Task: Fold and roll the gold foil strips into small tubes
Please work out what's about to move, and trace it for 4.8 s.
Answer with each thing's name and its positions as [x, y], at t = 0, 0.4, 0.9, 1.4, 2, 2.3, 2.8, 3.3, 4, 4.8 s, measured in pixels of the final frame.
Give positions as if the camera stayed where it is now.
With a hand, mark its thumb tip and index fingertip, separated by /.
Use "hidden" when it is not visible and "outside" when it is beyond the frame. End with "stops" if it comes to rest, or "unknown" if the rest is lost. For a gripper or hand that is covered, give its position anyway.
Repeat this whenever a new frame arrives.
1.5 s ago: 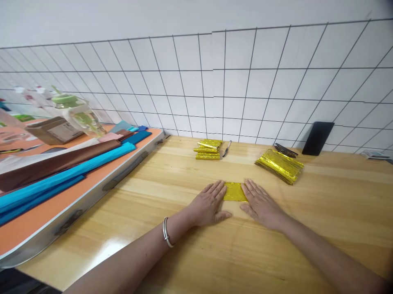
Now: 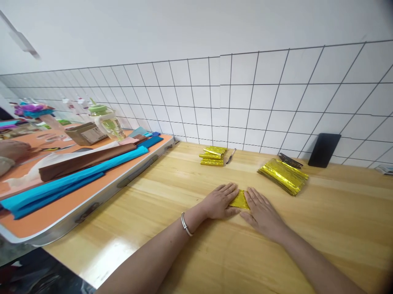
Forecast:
gold foil strip: [239, 199] [240, 200] [238, 198] [246, 207] [247, 210] [246, 208] [244, 207] [244, 204] [245, 201] [248, 200]
left hand: [239, 213]/[241, 191] [232, 207]/[241, 193] [233, 205]/[240, 201] [235, 215]/[239, 214] [236, 216]/[240, 215] [229, 201]/[232, 200] [230, 188]/[224, 195] [226, 184]/[221, 192] [224, 184]/[224, 191] [210, 175]/[213, 178]
right hand: [243, 214]/[245, 193] [244, 212]/[244, 193] [245, 211]/[245, 193] [249, 211]/[251, 214] [253, 216]/[254, 224] [260, 203]/[264, 210] [263, 197]/[267, 207] [262, 197]/[266, 207] [265, 193]/[265, 199] [267, 192]/[269, 198]

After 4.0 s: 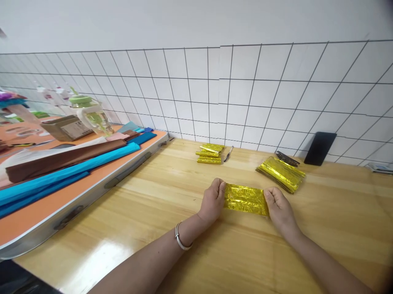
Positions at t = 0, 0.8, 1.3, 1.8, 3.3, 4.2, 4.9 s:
left hand: [224, 183]/[224, 191] [209, 174]/[211, 176] [252, 230]/[251, 203] [248, 229]/[252, 201] [245, 218]/[247, 194] [232, 221]/[240, 195] [226, 220]/[233, 198]
right hand: [266, 192]/[266, 198] [267, 191]/[268, 197] [262, 195]/[264, 197] [236, 218]/[236, 194] [251, 219]/[251, 195] [243, 216]/[240, 192] [255, 221]/[253, 196]

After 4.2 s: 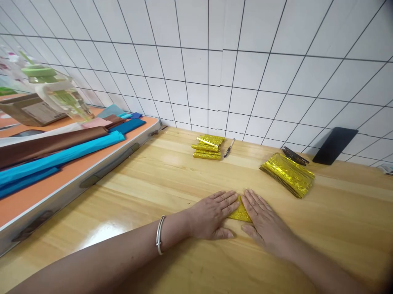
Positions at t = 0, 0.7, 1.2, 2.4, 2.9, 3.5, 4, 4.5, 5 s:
gold foil strip: [240, 210] [244, 212] [246, 214] [248, 215] [253, 214] [246, 212] [243, 212] [249, 216] [246, 212]
left hand: [233, 239]/[243, 204] [226, 236]/[234, 207] [242, 262]/[247, 219] unknown
right hand: [244, 226]/[243, 198] [259, 234]/[257, 204] [255, 236]/[255, 205] [256, 185]/[243, 172] [249, 190]/[245, 178] [249, 210]/[248, 193] [248, 216]/[250, 196] [267, 221]/[264, 201] [264, 215]/[260, 202]

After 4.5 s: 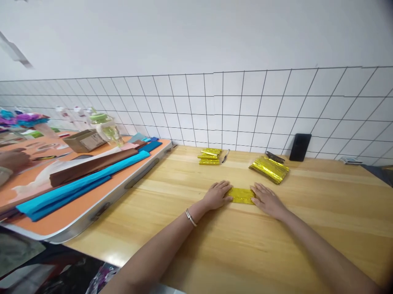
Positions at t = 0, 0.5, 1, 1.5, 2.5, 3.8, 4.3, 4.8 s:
gold foil strip: [241, 196] [239, 194] [241, 184] [239, 190] [237, 193] [238, 191] stops
gold foil sheet: [270, 169] [270, 169] [270, 169] [270, 169] [270, 169] [283, 159] [244, 160] [240, 157]
left hand: [233, 199]/[233, 187] [231, 198]/[229, 188] [229, 184]/[229, 185] [227, 197]/[228, 197] [233, 199]/[240, 190] [239, 207]/[240, 191] [238, 204]/[240, 190] [238, 203]/[240, 189]
right hand: [254, 198]/[252, 187] [252, 194]/[249, 187] [259, 190]/[253, 188] [254, 194]/[248, 195] [244, 199]/[238, 188] [280, 159]/[280, 155] [240, 162]/[243, 156] [234, 160]/[238, 154]

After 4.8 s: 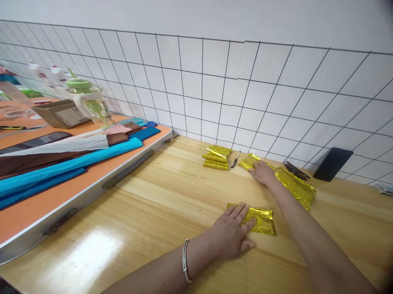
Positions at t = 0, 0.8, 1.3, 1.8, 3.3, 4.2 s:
gold foil strip: [253, 219] [251, 218] [250, 217] [248, 221] [244, 221] [249, 222]
right hand: [248, 168]/[252, 161] [292, 196]/[303, 184] [249, 247]/[249, 214] [254, 250]/[254, 218] [261, 256]/[250, 234] [269, 258]/[256, 237]

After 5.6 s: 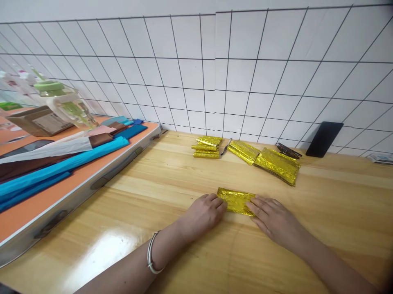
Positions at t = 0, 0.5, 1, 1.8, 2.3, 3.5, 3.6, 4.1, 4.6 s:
gold foil strip: [238, 203] [240, 209] [244, 218] [240, 204] [238, 207] [235, 207] [235, 207] [236, 205] [239, 210]
left hand: [224, 211]/[226, 210] [225, 206]/[229, 205] [228, 206]/[226, 206] [220, 193]/[219, 193] [219, 201]/[227, 190] [222, 243]/[235, 218] [221, 242]/[234, 217] [224, 224]/[232, 206] [223, 209]/[227, 210]
right hand: [257, 218]/[248, 204] [260, 216]/[251, 210] [256, 211]/[253, 207] [258, 208]/[258, 187] [257, 208]/[252, 191] [250, 224]/[242, 204] [251, 223]/[243, 204] [253, 221]/[245, 205] [261, 214]/[254, 207]

